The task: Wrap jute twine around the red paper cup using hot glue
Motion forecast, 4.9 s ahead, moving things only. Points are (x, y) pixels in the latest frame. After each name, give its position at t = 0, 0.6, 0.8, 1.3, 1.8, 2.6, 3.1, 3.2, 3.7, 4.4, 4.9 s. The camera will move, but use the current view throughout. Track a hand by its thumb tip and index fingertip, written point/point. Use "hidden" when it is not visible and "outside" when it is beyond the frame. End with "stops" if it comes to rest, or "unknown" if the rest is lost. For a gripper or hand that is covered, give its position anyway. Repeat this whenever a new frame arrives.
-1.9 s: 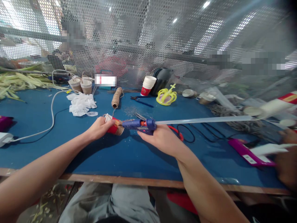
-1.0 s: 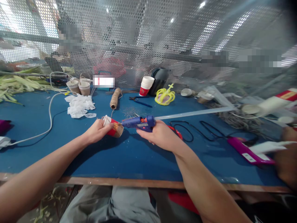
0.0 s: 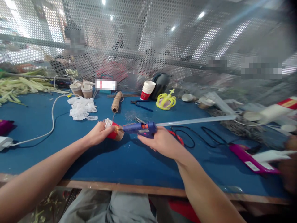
blue hot glue gun: (143, 129) (142, 131) (142, 131) (143, 127) (142, 125) (144, 125) (144, 125) (145, 125) (144, 127) (150, 112) (145, 112)
right hand: (140, 135)/(145, 142) (139, 138)/(142, 143) (139, 137)/(141, 141) (139, 134)/(144, 141) (137, 131)/(142, 138) (138, 132)/(143, 139) (139, 133)/(145, 140) (139, 134)/(145, 141) (139, 135)/(146, 142) (146, 117)/(148, 119) (143, 113)/(147, 116)

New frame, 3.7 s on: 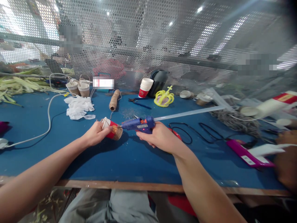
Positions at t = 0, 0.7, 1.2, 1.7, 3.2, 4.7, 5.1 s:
red paper cup partly wrapped in twine: (113, 130) (113, 128) (115, 130) (118, 137) (118, 136) (114, 130) (113, 127)
blue hot glue gun: (142, 125) (148, 109) (143, 110) stops
jute twine strand: (111, 115) (111, 115) (111, 115) (108, 119) (124, 117) (124, 120) (113, 114)
left hand: (112, 126)/(105, 135) (112, 126)/(105, 134) (115, 128)/(105, 135) (117, 136)/(108, 142) (118, 136)/(109, 145) (114, 127)/(114, 135) (114, 121)/(117, 124)
right hand: (137, 132)/(143, 140) (144, 114)/(145, 117) (141, 110)/(145, 114) (101, 125)/(108, 125) (125, 120)/(127, 122) (126, 117)/(124, 120) (119, 132)/(120, 121)

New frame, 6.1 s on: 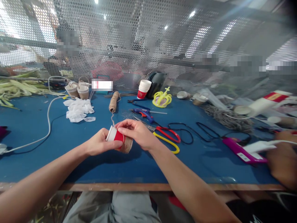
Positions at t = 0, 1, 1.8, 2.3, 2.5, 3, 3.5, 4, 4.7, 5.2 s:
red paper cup partly wrapped in twine: (120, 140) (119, 142) (113, 133) stops
blue hot glue gun: (144, 113) (144, 113) (150, 111) (141, 128) stops
jute twine strand: (113, 121) (103, 117) stops
left hand: (122, 143)/(116, 148) (122, 134)/(112, 143) (117, 128)/(107, 136) (115, 126)/(113, 134) (114, 126)/(113, 134) (115, 126)/(108, 135) (115, 126)/(107, 135) (115, 126)/(108, 135) (114, 127)/(110, 136) (115, 127)/(106, 135)
right hand: (118, 129)/(117, 128) (125, 114)/(122, 114) (143, 118)/(145, 119) (138, 136)/(146, 143) (137, 136)/(146, 144) (138, 136)/(145, 142) (138, 137)/(144, 143) stops

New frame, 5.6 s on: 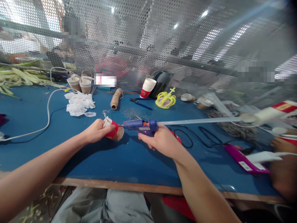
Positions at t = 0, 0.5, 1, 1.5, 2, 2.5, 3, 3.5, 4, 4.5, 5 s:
blue hot glue gun: (144, 126) (144, 127) (145, 127) (145, 128) (145, 129) (145, 129) (145, 130) (144, 130) (144, 130) (143, 133) (144, 126)
right hand: (140, 134)/(142, 140) (140, 135)/(143, 141) (140, 135)/(143, 142) (141, 136)/(144, 143) (141, 136)/(146, 144) (142, 137)/(147, 146) (141, 139)/(145, 146) (141, 137)/(149, 147) (142, 137)/(149, 148) (140, 140)/(147, 150) (140, 134)/(143, 141)

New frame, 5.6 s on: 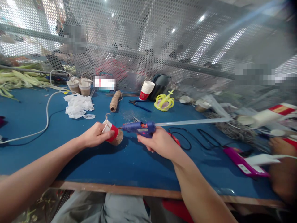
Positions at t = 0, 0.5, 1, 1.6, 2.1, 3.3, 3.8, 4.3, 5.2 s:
blue hot glue gun: (142, 128) (143, 129) (143, 132) (143, 132) (141, 127) (148, 118) stops
jute twine strand: (108, 115) (108, 115) (108, 115) (108, 115) (108, 115) (109, 120) (126, 122) stops
left hand: (114, 132)/(106, 139) (114, 131)/(105, 138) (115, 129)/(107, 138) (114, 129)/(108, 138) (114, 131)/(106, 138) (117, 132)/(109, 139) (118, 132)/(111, 143) (119, 135)/(110, 144) (117, 135)/(108, 145)
right hand: (139, 136)/(142, 143) (139, 137)/(142, 143) (139, 139)/(143, 147) (139, 139)/(142, 146) (137, 136)/(139, 141) (105, 120)/(102, 123) (124, 118)/(122, 117) (124, 120)/(121, 121) (123, 121)/(120, 120)

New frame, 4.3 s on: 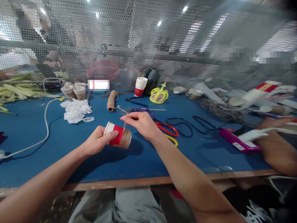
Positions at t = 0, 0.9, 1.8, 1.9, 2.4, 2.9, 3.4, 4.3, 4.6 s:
red paper cup partly wrapped in twine: (118, 136) (118, 136) (117, 136) (117, 136) (112, 125) (113, 127) (113, 126) (113, 126) (115, 133)
jute twine strand: (125, 120) (124, 119) (121, 117) (120, 117) (118, 118) (118, 119) (120, 117) (108, 115) (108, 117)
left hand: (119, 133)/(112, 143) (118, 133)/(111, 144) (118, 133)/(109, 144) (117, 133)/(110, 144) (113, 124)/(116, 129) (114, 129)/(115, 136) (113, 126)/(111, 134) (118, 128)/(118, 130) (119, 129)/(114, 137)
right hand: (122, 118)/(120, 119) (121, 119)/(119, 119) (118, 124)/(116, 124) (118, 124)/(116, 125) (119, 121)/(118, 117) (120, 124)/(120, 120) (122, 118)/(121, 117) (120, 121)/(114, 121) (119, 121)/(109, 124)

